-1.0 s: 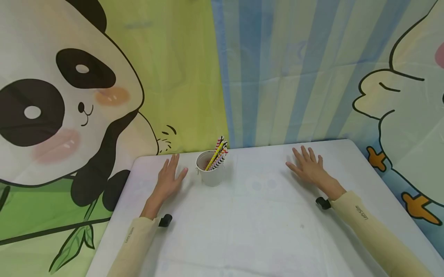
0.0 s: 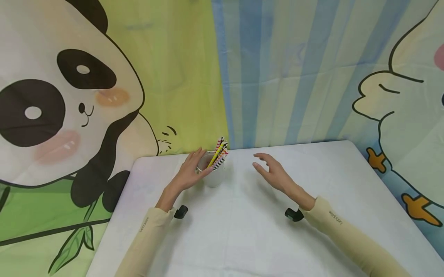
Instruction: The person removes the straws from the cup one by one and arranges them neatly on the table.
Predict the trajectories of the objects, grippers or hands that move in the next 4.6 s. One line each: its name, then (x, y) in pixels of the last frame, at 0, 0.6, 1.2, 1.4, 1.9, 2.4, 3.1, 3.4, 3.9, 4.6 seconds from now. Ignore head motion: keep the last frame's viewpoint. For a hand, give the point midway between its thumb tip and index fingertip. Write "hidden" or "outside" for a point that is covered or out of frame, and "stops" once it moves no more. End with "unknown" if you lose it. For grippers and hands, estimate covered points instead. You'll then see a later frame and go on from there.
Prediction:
black-and-white striped straw: (217, 164) (217, 164) (217, 164) (217, 164) (218, 164) (218, 163) (219, 162) (220, 158) (229, 150) (248, 152)
right hand: (252, 160) (231, 166) (221, 166) (217, 167) (216, 167) (216, 168) (221, 161) (224, 156) (233, 148) (247, 146)

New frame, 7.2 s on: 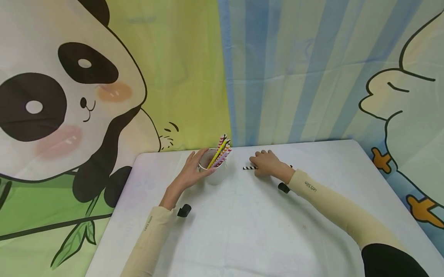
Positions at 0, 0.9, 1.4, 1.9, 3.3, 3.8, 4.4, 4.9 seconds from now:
red-and-white striped straw: (222, 158) (222, 158) (222, 158) (222, 158) (222, 158) (221, 159) (224, 157) (228, 151)
right hand: (256, 169) (256, 168) (252, 165) (244, 156) (222, 160) (221, 160) (224, 154) (230, 147)

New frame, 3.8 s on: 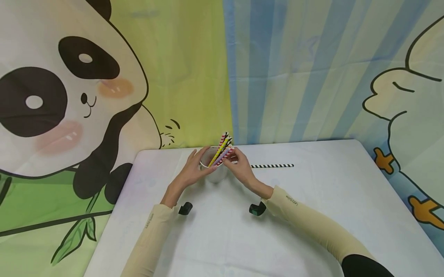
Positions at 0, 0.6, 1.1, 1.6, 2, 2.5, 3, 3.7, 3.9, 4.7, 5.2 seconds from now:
red-and-white striped straw: (223, 157) (225, 155) (230, 149) (237, 143) (244, 137) (248, 141) (255, 153) (264, 165) (265, 167) (270, 174) (270, 174)
right hand: (223, 158) (226, 153) (232, 145) (241, 137) (247, 132) (249, 135) (246, 152) (253, 165) (254, 167) (255, 173) (256, 173)

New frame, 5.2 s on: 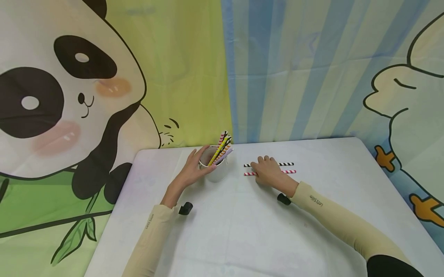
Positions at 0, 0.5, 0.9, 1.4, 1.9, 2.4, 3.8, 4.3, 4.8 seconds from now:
right hand: (256, 172) (255, 171) (256, 171) (257, 170) (250, 166) (243, 160) (228, 158) (223, 159) (223, 158)

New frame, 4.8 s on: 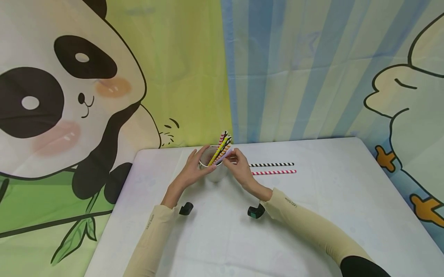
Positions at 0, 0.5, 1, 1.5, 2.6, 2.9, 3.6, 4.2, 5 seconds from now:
light purple straw: (223, 158) (223, 158) (223, 158) (223, 158) (226, 156) (227, 154) (237, 147) (244, 146) (255, 157)
right hand: (223, 158) (222, 158) (222, 158) (222, 158) (227, 153) (231, 151) (241, 142) (246, 141) (245, 154)

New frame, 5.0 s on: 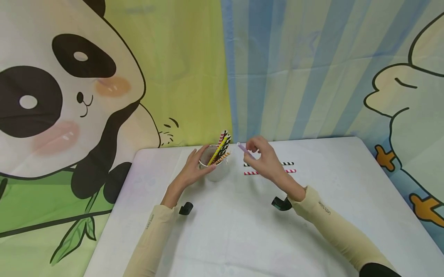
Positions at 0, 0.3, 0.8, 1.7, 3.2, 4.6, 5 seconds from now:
light purple straw: (255, 157) (259, 162) (262, 170) (269, 177) stops
right hand: (245, 153) (246, 160) (247, 171) (253, 177) (257, 178) (240, 168) (235, 159)

